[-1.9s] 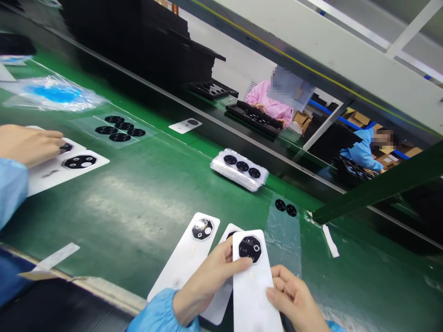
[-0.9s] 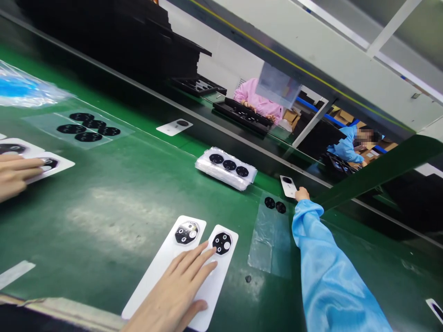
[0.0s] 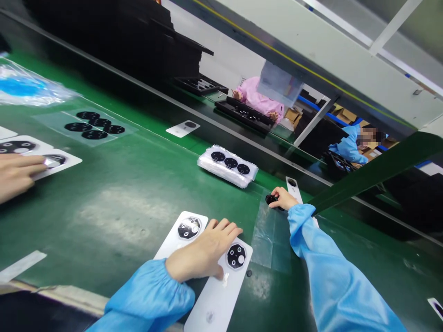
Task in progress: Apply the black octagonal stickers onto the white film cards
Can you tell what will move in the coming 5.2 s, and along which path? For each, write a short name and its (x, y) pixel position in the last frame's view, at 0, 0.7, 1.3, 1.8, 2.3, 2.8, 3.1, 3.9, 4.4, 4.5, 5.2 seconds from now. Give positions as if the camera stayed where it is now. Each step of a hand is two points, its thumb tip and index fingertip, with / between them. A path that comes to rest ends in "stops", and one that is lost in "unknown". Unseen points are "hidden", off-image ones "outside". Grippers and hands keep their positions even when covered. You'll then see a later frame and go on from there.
white phone-shaped film card: (221, 290) (229, 283) (227, 272) (225, 267) (225, 268) (224, 266) (224, 265) (221, 260) stops
black octagonal sticker: (271, 199) (270, 199) (270, 199) (270, 199) (269, 199) (270, 199) (270, 199) (264, 209) (264, 217) stops
left hand: (219, 274)/(242, 236) (228, 272)/(240, 232) (229, 262)/(234, 222) (227, 260)/(232, 223) (228, 258)/(232, 223) (227, 257)/(230, 222) (227, 256)/(230, 222) (226, 250)/(228, 219) stops
right hand: (270, 197)/(271, 194) (270, 202)/(272, 196) (272, 206)/(272, 197) (272, 207)/(275, 198) (272, 207)/(274, 199) (272, 206)/(274, 199) (272, 206)/(275, 198) (269, 220)/(272, 206) (270, 229)/(271, 214) (270, 230)/(270, 215) (271, 233)/(272, 218)

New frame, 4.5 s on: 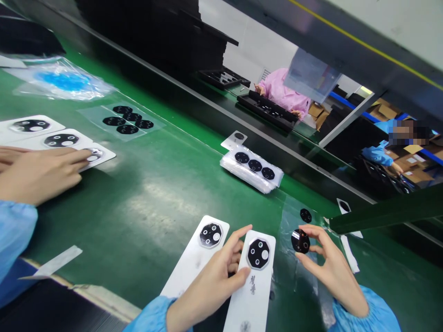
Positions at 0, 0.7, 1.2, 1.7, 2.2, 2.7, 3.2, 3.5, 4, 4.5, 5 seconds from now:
white phone-shaped film card: (251, 284) (254, 287) (254, 290) (253, 293) (254, 292) (254, 293) stops
black octagonal sticker: (300, 241) (301, 243) (302, 247) (271, 262) (275, 278) (273, 280) (287, 259) (269, 264) (266, 264) stops
left hand: (253, 269)/(252, 229) (255, 273)/(255, 230) (254, 274)/(254, 230) (255, 268)/(257, 236) stops
right hand: (300, 250)/(300, 231) (301, 254)/(302, 235) (303, 259)/(304, 238) (277, 273)/(271, 253) (283, 289)/(277, 263) (278, 293)/(273, 266) (290, 273)/(289, 250) (276, 275)/(271, 255) (273, 278)/(267, 257) (274, 279)/(268, 258) (272, 278)/(265, 261)

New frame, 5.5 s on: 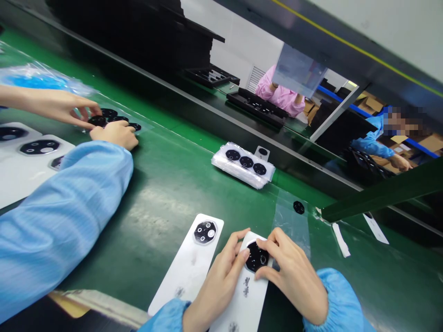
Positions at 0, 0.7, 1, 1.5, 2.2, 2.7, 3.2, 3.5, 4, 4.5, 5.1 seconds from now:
white phone-shaped film card: (246, 286) (244, 290) (244, 289) (245, 287) (249, 290) (254, 302) (253, 312) (253, 308) (258, 296) (258, 302) (257, 297)
black octagonal sticker: (256, 256) (256, 259) (256, 258) (255, 256) (259, 259) (264, 268) (261, 278) (261, 273) (267, 263) (266, 269) (269, 264)
left hand: (250, 247)/(251, 234) (253, 249)/(253, 233) (251, 248)/(251, 232) (250, 247)/(250, 232) (265, 267)/(254, 230) (261, 260)/(259, 241) (267, 252)/(254, 262) (266, 248)/(254, 258) (272, 266)/(267, 254) (269, 279)/(264, 259) (264, 258)/(267, 252)
right hand: (261, 270)/(257, 254) (257, 277)/(260, 254) (257, 271)/(258, 244) (271, 254)/(265, 250) (264, 264)/(269, 258) (270, 247)/(278, 264) (267, 256)/(271, 266) (269, 259)/(271, 263) (277, 240)/(277, 257) (272, 250)/(270, 253) (280, 237)/(273, 246)

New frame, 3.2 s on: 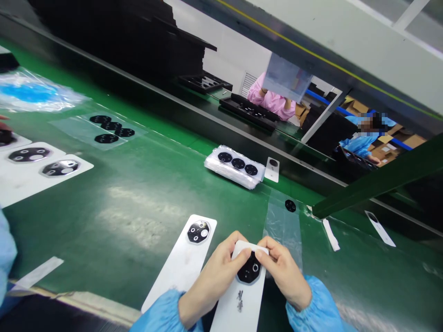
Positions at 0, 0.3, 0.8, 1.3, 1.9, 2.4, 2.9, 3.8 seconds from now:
white phone-shaped film card: (240, 299) (242, 296) (248, 288) (248, 294) (248, 290) (257, 283) (257, 279) hidden
black octagonal sticker: (248, 267) (249, 263) (255, 255) (255, 261) (257, 256) (257, 246) (255, 238) hidden
left hand: (256, 246)/(244, 257) (255, 242)/(244, 253) (260, 258)/(256, 249) (258, 272)/(255, 254) (253, 252)/(257, 247) (255, 252)/(254, 241) (254, 250)/(252, 233) (172, 261)/(195, 221)
right hand: (255, 250)/(261, 260) (257, 252)/(261, 257) (265, 234)/(266, 251) (260, 244)/(260, 248) (268, 231)/(263, 241) (264, 248)/(264, 255) (267, 249)/(265, 258) unknown

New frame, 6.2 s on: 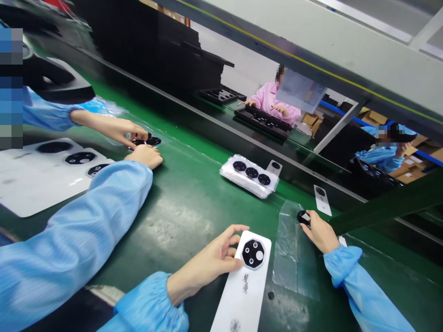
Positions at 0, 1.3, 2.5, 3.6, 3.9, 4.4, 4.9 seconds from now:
white phone-shaped film card: (245, 283) (239, 265) (238, 265) (236, 266) (235, 267) (248, 281) (247, 282)
black octagonal sticker: (303, 218) (295, 224) (293, 227) (293, 228) (294, 228) (294, 230) (285, 240)
left hand: (249, 265)/(249, 232) (244, 251)/(244, 223) (242, 249)/(244, 222) (242, 252)/(244, 223) (243, 252)/(245, 223) (249, 265)/(247, 234) (251, 263)/(249, 234)
right hand: (303, 222)/(305, 215) (294, 230)/(296, 219) (292, 233)/(294, 223) (293, 234)/(295, 223) (292, 234)/(295, 224) (294, 236)/(296, 226) (285, 249)/(285, 232)

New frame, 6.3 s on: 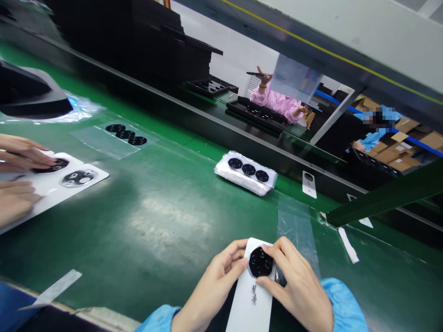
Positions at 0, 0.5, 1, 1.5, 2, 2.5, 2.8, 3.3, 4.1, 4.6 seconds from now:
white phone-shaped film card: (253, 292) (249, 295) (247, 298) (246, 301) (246, 299) (247, 298) (247, 295) stops
left hand: (253, 257)/(258, 243) (255, 255)/(257, 246) (254, 254)/(255, 248) (257, 255)/(256, 254) (251, 249)/(257, 250) (252, 252)/(258, 248) (255, 253)/(257, 246) stops
right hand: (265, 274)/(262, 254) (262, 278)/(262, 260) (258, 285)/(262, 262) (257, 289)/(264, 266) (256, 286)/(263, 265) (256, 284)/(261, 260) (254, 280)/(259, 255) (256, 278)/(258, 252) (251, 282)/(258, 252) (259, 270)/(260, 245)

